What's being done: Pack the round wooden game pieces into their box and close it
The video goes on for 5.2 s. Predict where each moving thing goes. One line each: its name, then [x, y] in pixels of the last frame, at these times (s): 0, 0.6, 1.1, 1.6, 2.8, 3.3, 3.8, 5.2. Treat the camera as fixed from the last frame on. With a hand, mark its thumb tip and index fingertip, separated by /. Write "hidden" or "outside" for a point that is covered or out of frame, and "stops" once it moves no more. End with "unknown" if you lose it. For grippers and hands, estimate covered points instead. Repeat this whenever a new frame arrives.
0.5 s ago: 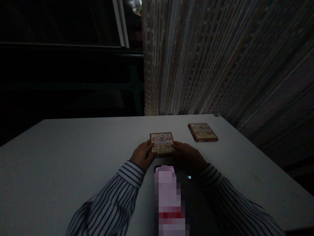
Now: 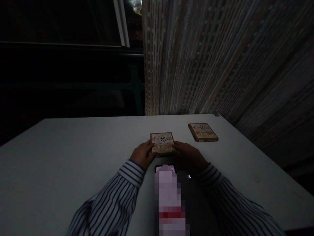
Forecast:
left hand: [155, 153]/[155, 143] [159, 146]/[156, 139] [161, 146]/[158, 136] [160, 145]/[158, 136] [150, 145]/[149, 138] unknown
right hand: [174, 152]/[170, 146] [173, 152]/[171, 145] [167, 144]/[165, 135] [169, 140]/[168, 132] [174, 145]/[169, 142] stops

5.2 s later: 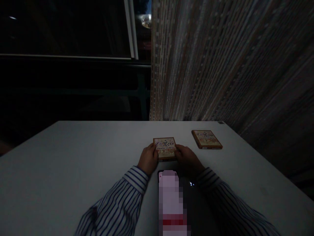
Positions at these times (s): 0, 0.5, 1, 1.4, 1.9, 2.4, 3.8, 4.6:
left hand: [157, 150]/[160, 145] [155, 148]/[155, 144] [154, 144]/[152, 142] [156, 144]/[155, 142] [160, 148]/[158, 142] [160, 147]/[160, 141] [155, 140]/[163, 143] [154, 140]/[163, 142]
right hand: [176, 151]/[173, 147] [175, 151]/[174, 148] [175, 150]/[173, 150] [176, 150]/[173, 150] [176, 150]/[174, 147] [177, 144]/[176, 142] [175, 144]/[170, 147] [174, 146]/[169, 150]

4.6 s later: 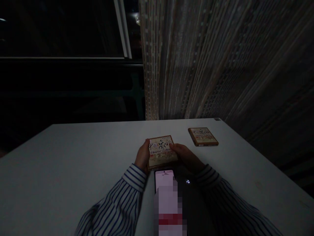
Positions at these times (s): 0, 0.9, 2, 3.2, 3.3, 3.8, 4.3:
square wooden chess box with printed lid: [162, 151] [165, 144] [171, 147] [175, 154] [177, 153] [187, 151] [200, 152]
left hand: [150, 140]/[159, 141] [157, 148]/[160, 145] [161, 151]/[162, 151] [165, 158]/[166, 159] [167, 158]/[169, 159] [175, 155]/[179, 156] [189, 153]/[183, 149]
right hand: [169, 145]/[165, 149] [174, 144]/[171, 145] [183, 146]/[179, 147] [186, 151]/[182, 152] [188, 150]/[183, 151] [199, 149]/[196, 148] [213, 150]/[213, 146]

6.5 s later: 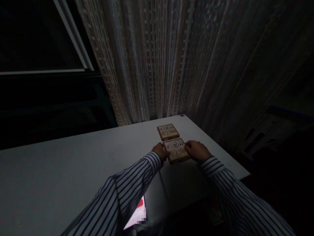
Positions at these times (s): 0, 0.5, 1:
right hand: [185, 146]/[184, 148] [184, 158]/[182, 146] [184, 157]/[181, 145]

